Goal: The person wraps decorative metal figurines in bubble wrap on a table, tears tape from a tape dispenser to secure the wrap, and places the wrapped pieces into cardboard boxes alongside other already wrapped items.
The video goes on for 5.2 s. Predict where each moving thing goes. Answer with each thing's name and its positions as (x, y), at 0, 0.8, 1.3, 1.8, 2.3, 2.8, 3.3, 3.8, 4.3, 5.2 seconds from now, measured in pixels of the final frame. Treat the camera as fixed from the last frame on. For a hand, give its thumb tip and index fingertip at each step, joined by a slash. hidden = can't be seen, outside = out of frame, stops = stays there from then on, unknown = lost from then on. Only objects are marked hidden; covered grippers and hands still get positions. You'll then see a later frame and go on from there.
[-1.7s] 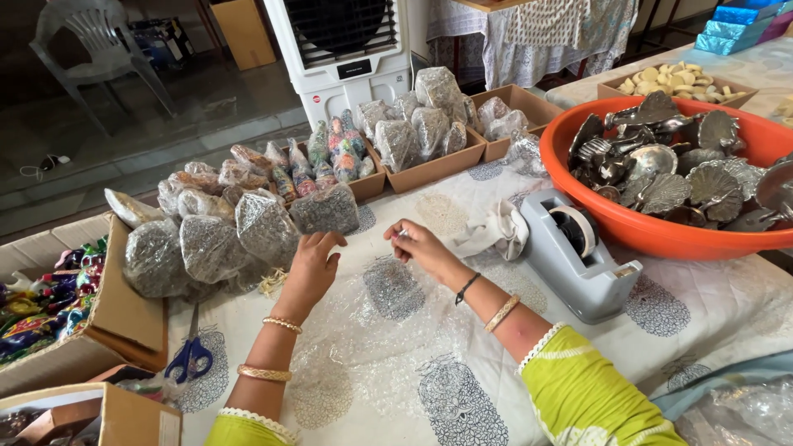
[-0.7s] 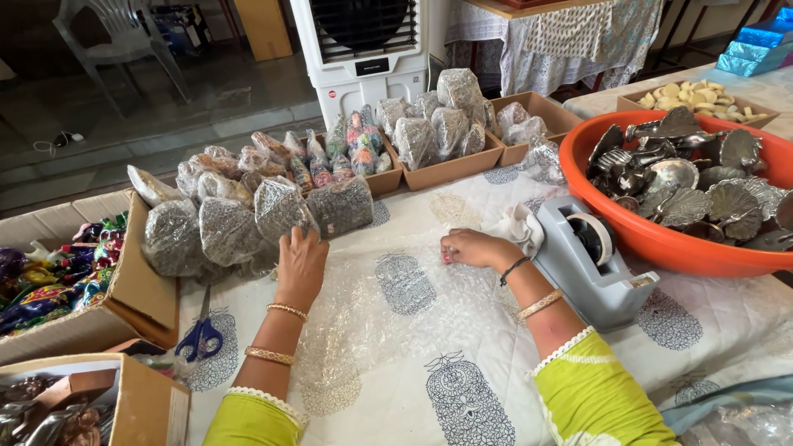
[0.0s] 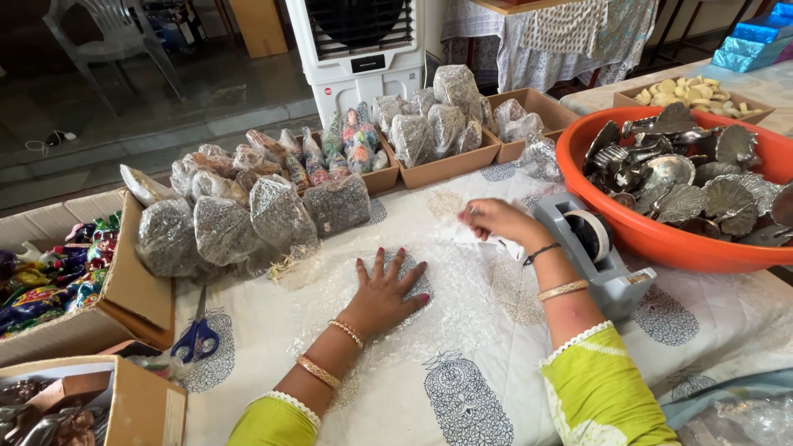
left hand: (428, 299)/(423, 264) (429, 298)/(423, 264) (429, 298)/(425, 263) (429, 298)/(423, 265) (429, 298)/(424, 265) (430, 299)/(425, 265) (431, 301)/(429, 265) (432, 302)/(430, 265) (407, 262)/(402, 255) (404, 267)/(404, 253)
right hand: (460, 218)/(467, 228) (475, 191)/(468, 196) (464, 213)/(454, 212) (440, 249)/(448, 244) (455, 214)/(461, 213) (459, 204)/(467, 204) (470, 193)/(480, 191) (508, 167)/(502, 180) (405, 242)/(406, 244) (409, 258)/(402, 240)

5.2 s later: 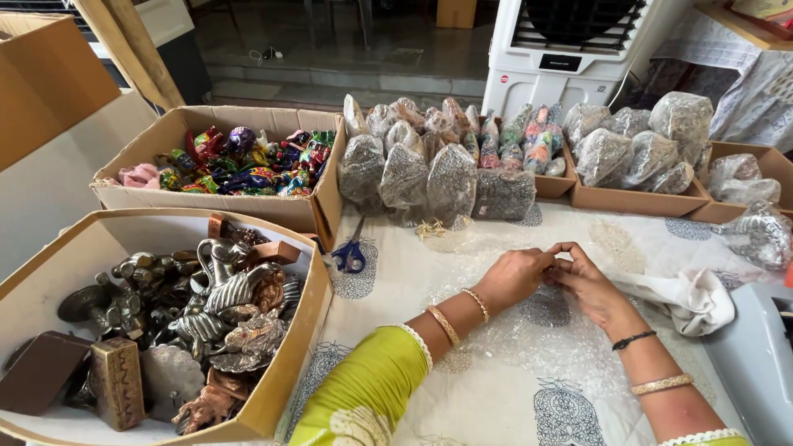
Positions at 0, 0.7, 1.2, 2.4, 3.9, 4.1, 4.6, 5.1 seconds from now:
left hand: (546, 277)/(552, 264) (523, 240)/(519, 230) (539, 262)/(537, 256) (548, 262)/(545, 261) (548, 300)/(553, 273) (547, 299)/(553, 272) (536, 289)/(541, 256) (512, 309)/(523, 258)
right hand: (551, 271)/(550, 251) (559, 260)/(562, 247) (555, 260)/(550, 248) (553, 262)/(558, 260) (601, 261)/(594, 252) (661, 317)/(672, 314) (679, 381)/(684, 369) (600, 390)/(606, 331)

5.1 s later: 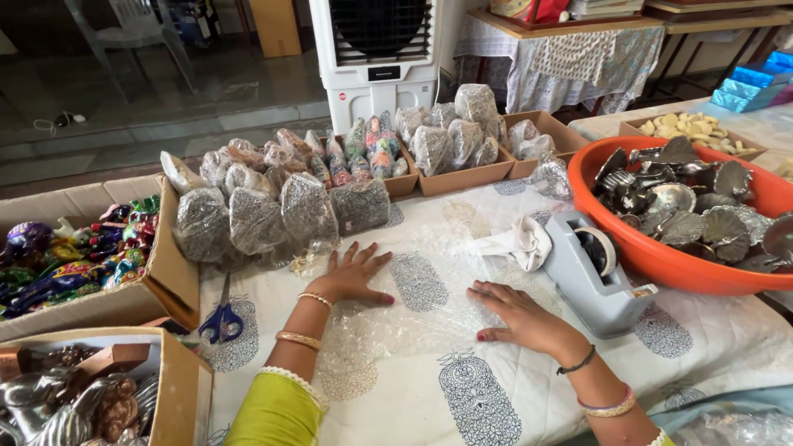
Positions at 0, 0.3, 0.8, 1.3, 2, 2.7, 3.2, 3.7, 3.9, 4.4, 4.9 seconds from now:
left hand: (393, 304)/(390, 254) (374, 296)/(373, 255) (427, 290)/(420, 258) (426, 285)/(424, 260) (429, 290)/(426, 258) (377, 280)/(369, 250) (393, 323)/(382, 279) (323, 183)/(312, 178) (171, 174)/(152, 170) (161, 269)/(134, 227) (135, 255)/(116, 238)
right hand: (479, 340)/(469, 290) (484, 338)/(474, 293) (480, 309)/(465, 287) (448, 247)/(443, 220) (444, 268)/(435, 239) (441, 269)/(439, 239) (431, 258)/(431, 228) (424, 284)/(415, 254) (425, 286)/(416, 256) stops

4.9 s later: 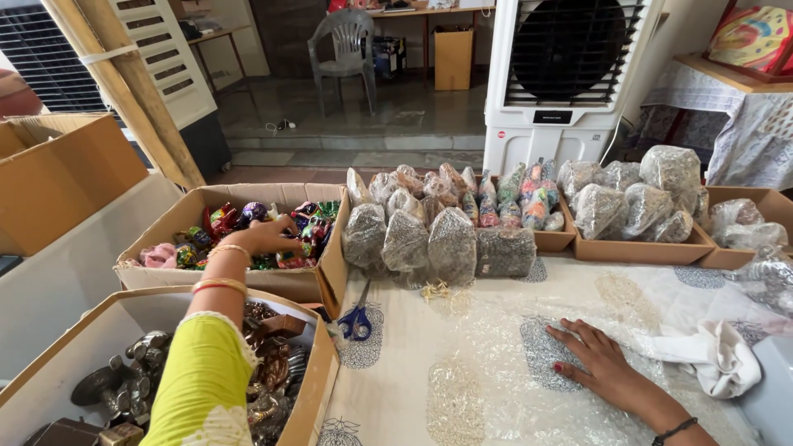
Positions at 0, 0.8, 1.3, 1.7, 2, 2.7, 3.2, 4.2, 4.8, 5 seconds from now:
white wiping cloth: (715, 357) (715, 357) (715, 357) (715, 357) (715, 357) (715, 357) (671, 323) (544, 360) (572, 323) (559, 333)
blue painted camel figurine: hidden (283, 235) (264, 217) (279, 216) (309, 202) (548, 300) (544, 333) (533, 307) (541, 341) (525, 312)
left hand: (304, 249)/(295, 232) (288, 207)/(285, 213) (264, 222)/(270, 207) (265, 215)/(271, 193) (302, 192)/(309, 176) (540, 275)/(536, 256) (533, 313)/(532, 298) (516, 298)/(515, 280) (526, 311)/(532, 298) (505, 293)/(509, 278)
right hand: (556, 368)/(549, 331) (557, 369)/(549, 331) (558, 370)/(550, 332) (554, 371)/(548, 334) (548, 365)/(542, 331) (567, 340)/(572, 314) (678, 322)/(665, 315) (555, 368)/(536, 336) (571, 324)/(551, 308) (558, 335)/(543, 327)

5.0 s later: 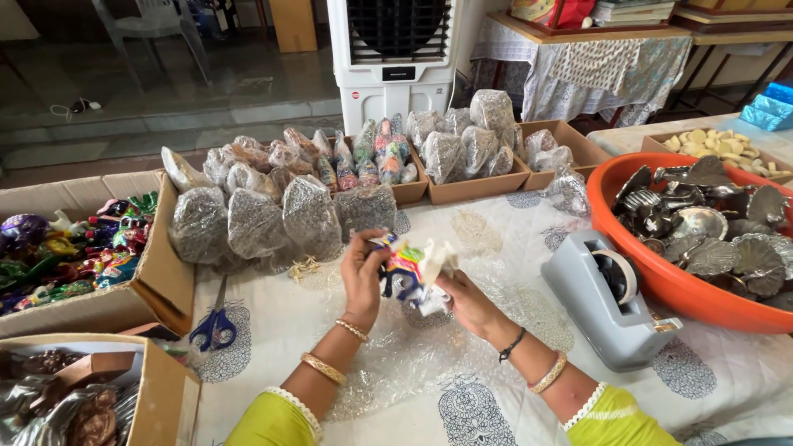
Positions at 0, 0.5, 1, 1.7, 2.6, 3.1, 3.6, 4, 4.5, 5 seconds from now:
clear bubble wrap sheet: (434, 332) (434, 332) (434, 332) (434, 332) (434, 330) (432, 343) (422, 341) (436, 328) (421, 341) (418, 316)
white wiping cloth: (435, 275) (450, 266) (451, 271) (504, 257) (536, 252) stops
blue painted camel figurine: (404, 264) (426, 254) (413, 253) (415, 272) (429, 298) (412, 306) (418, 300) (423, 300) (423, 301) (338, 269)
left hand: (383, 251)/(384, 235) (403, 252)/(411, 246) (397, 246)/(398, 242) (401, 261)/(405, 254) (423, 279)/(412, 279) (388, 253)/(393, 259) (392, 290)/(396, 266) (387, 257)/(392, 250) (413, 298)/(406, 272) (358, 273)/(338, 253)
right hand: (436, 277)/(423, 273) (454, 278)/(447, 268) (458, 280)/(466, 266) (512, 249)/(499, 222) (487, 267)/(489, 243) (453, 275)/(428, 248) (449, 348)/(426, 328) (478, 271)/(475, 257) (453, 271)/(451, 257) (451, 306)/(443, 272)

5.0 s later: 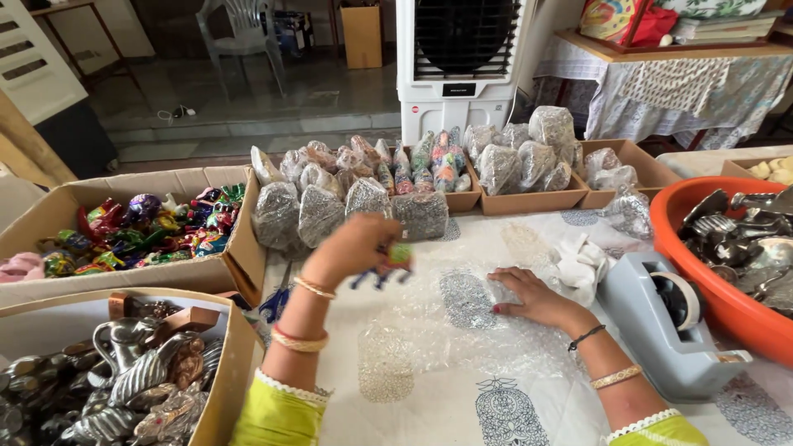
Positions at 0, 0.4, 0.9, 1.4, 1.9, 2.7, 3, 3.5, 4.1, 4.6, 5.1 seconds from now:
clear bubble wrap sheet: (461, 316) (466, 313) (466, 313) (466, 313) (466, 313) (466, 313) (478, 329) (476, 316) stops
blue painted camel figurine: (390, 260) (322, 269) (318, 269) (315, 262) stops
left hand: (408, 267)/(391, 246) (311, 265)/(312, 256) (303, 273)/(307, 248) (301, 255)/(304, 233) (302, 262)/(307, 240) (423, 257)/(413, 240) (490, 338)/(487, 289) (489, 342)/(497, 301) stops
right hand: (494, 312)/(489, 278) (496, 315)/(491, 280) (499, 317)/(492, 282) (501, 317)/(494, 283) (501, 316)/(494, 283) (508, 323)/(502, 285) (505, 318)/(494, 282) (595, 241)/(593, 227) outside outside outside

